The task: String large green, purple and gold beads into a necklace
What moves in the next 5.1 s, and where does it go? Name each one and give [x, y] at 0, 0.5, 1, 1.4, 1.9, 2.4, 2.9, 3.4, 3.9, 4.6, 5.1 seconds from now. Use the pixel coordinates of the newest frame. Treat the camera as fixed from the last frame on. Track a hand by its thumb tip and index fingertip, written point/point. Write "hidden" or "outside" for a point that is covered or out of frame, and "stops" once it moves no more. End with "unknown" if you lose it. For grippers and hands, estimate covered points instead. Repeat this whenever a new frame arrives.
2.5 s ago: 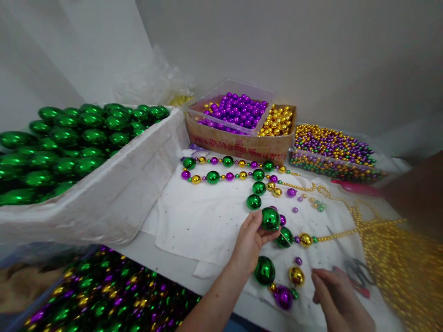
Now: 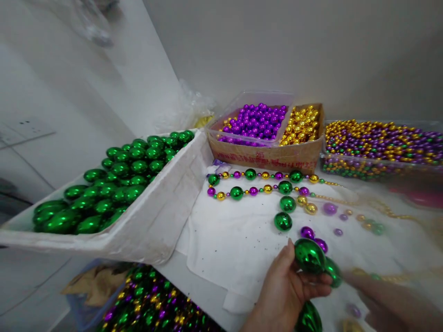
large green bead: [309, 256] [318, 251] [313, 248] [307, 246] [312, 247] [353, 267] [355, 270] [372, 269] [389, 326] stops
long beading needle: hidden hidden hidden [360, 271] [381, 288] outside outside [434, 311] [441, 270] outside [408, 277]
left hand: [288, 241]/[316, 254] [296, 228]/[319, 237] [301, 229]/[325, 245] [294, 232]/[318, 246] [298, 236]/[323, 250] [349, 251]/[385, 276] [355, 256]/[388, 281] [384, 247]/[397, 254] [434, 245]/outside [378, 222]/[384, 221] [356, 227]/[357, 224]

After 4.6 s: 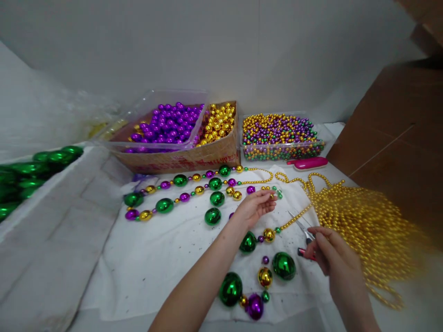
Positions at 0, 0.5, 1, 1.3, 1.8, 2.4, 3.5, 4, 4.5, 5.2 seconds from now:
long beading needle: [298, 222] [280, 230] [280, 228] [278, 229] [278, 228] [294, 214] [276, 237] [274, 235] [275, 234] hidden
small gold bead: hidden [257, 207] [256, 207] [254, 207] [255, 208] [300, 236] [288, 249] [284, 246] [280, 241] hidden
medium purple bead: [251, 190] [251, 190] [251, 190] [251, 190] [251, 190] [252, 190] [248, 206] [254, 212] [268, 227] [289, 258]
left hand: [271, 196]/[275, 194] [255, 206]/[256, 203] [256, 208]/[256, 204] [252, 206]/[252, 203] [254, 209]/[251, 204] [256, 193]/[257, 185] [243, 204]/[247, 204] [251, 213]/[253, 206] [260, 215]/[266, 213] [265, 195]/[276, 194]
right hand: [317, 233]/[309, 232] [305, 258]/[296, 249] [306, 257]/[296, 250] [304, 256]/[295, 249] [302, 255]/[294, 250] [301, 245]/[300, 244] [295, 261]/[292, 257] [290, 259]/[287, 257] [281, 249]/[284, 245] [333, 234]/[326, 241]

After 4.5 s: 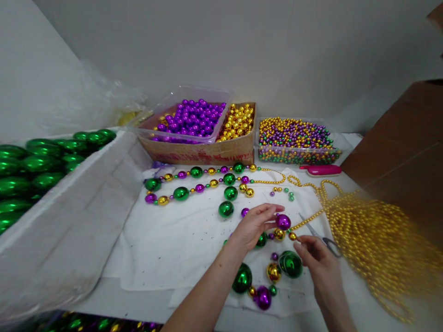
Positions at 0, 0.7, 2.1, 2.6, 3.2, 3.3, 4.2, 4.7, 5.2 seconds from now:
long beading needle: [289, 231] hidden [293, 234] [287, 236] [288, 219] [292, 221] [277, 236] [277, 236] [275, 231]
medium purple bead: [283, 222] [310, 248] [315, 259] stops
small green bead: hidden hidden [264, 204] [261, 208] [292, 227] [301, 241] [287, 252] [289, 254] [282, 247]
medium gold bead: [249, 193] [249, 193] [249, 193] [249, 193] [249, 193] [249, 193] [257, 200] [257, 202] [261, 204]
left hand: [277, 210]/[282, 209] [285, 191]/[294, 192] [263, 204]/[267, 202] [259, 208]/[263, 205] [270, 213]/[271, 212] [263, 206]/[263, 204] [254, 197]/[258, 196] [256, 201]/[257, 199] [264, 206]/[259, 194]
right hand: [295, 244]/[296, 242] [352, 233]/[344, 240] [312, 260]/[305, 255] [308, 266]/[301, 262] [300, 246]/[301, 256] [303, 246]/[303, 255] [292, 259]/[288, 264] [293, 262]/[291, 268] [286, 255]/[284, 264]

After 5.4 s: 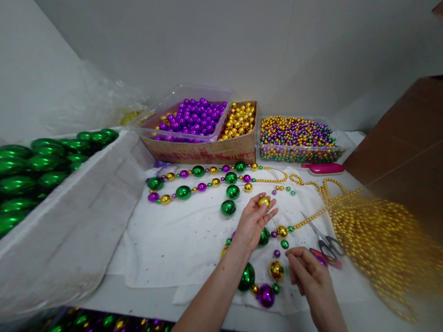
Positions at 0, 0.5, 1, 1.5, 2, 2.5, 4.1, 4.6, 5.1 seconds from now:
long beading needle: [278, 228] [294, 215] [292, 224] [288, 229] [288, 219] [295, 198] hidden hidden hidden
partly strung bead necklace: [246, 277] [246, 277] [246, 277] [246, 277] [246, 277] [246, 277] [240, 277] [230, 283] [224, 298]
small green bead: [284, 244] [302, 238] [304, 246] [302, 252] [298, 242] hidden hidden [304, 247] [304, 247]
medium gold bead: [264, 203] [297, 225] [297, 233] [294, 239] [293, 229] hidden [331, 250] [305, 237] [305, 237]
small purple bead: [271, 204] [271, 204] [272, 197] [270, 202] [286, 217] hidden hidden [295, 235] [295, 235]
left hand: [269, 205]/[266, 196] [269, 206]/[273, 201] [270, 197]/[276, 195] [270, 201]/[272, 198] [286, 213]/[285, 211] [296, 200]/[301, 204] [347, 277]/[328, 227] [266, 282]/[279, 276] [255, 251]/[258, 242]
right hand: [289, 254]/[286, 260] [302, 244]/[303, 251] [308, 253]/[306, 263] [306, 260]/[304, 271] [298, 247]/[300, 246] [298, 233]/[295, 225] unknown

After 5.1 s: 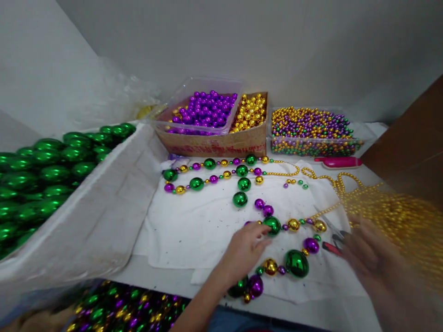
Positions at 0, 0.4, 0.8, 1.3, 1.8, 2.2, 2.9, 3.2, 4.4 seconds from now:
long beading needle: hidden [282, 220] [275, 225] [276, 227] [281, 231] [278, 230] [276, 205] [306, 184] [408, 177]
large green bead: [240, 199] [240, 196] [244, 199] [249, 203] [259, 210] [260, 212] [302, 233] [329, 239] [325, 250]
left hand: [267, 239]/[270, 231] [249, 196]/[243, 191] [239, 192]/[247, 196] [244, 196]/[251, 199] [254, 207]/[260, 198] [256, 210]/[262, 200] [279, 196]/[300, 204] [319, 187]/[348, 194] [304, 188]/[308, 189]
right hand: [354, 229]/[345, 226] [305, 245]/[301, 248] [301, 251]/[294, 248] [300, 252]/[293, 249] [300, 252]/[293, 247] [297, 250]/[290, 245] [324, 240]/[316, 226] [327, 231]/[316, 225] [372, 244]/[359, 249]

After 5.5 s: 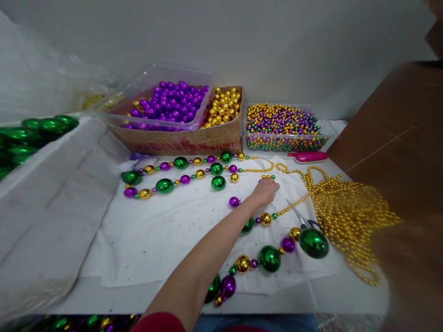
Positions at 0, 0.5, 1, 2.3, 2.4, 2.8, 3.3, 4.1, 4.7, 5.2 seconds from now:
long beading needle: hidden hidden hidden [261, 215] [261, 215] [261, 215] [275, 206] [273, 205] [261, 226] [261, 226]
small gold bead: hidden hidden hidden [243, 187] [243, 188] [244, 188] [272, 197] [286, 231] [274, 242] [275, 244]
medium purple bead: [235, 202] [235, 202] [235, 202] hidden hidden hidden hidden [235, 203] [235, 192] [236, 195]
left hand: [273, 193]/[278, 192] [268, 187]/[275, 182] [264, 178]/[269, 177] [242, 191]/[239, 185] [242, 191]/[240, 185] [242, 191]/[240, 184] [255, 203]/[256, 192] [239, 208]/[237, 200] [231, 194]/[234, 191] [232, 196]/[234, 195]

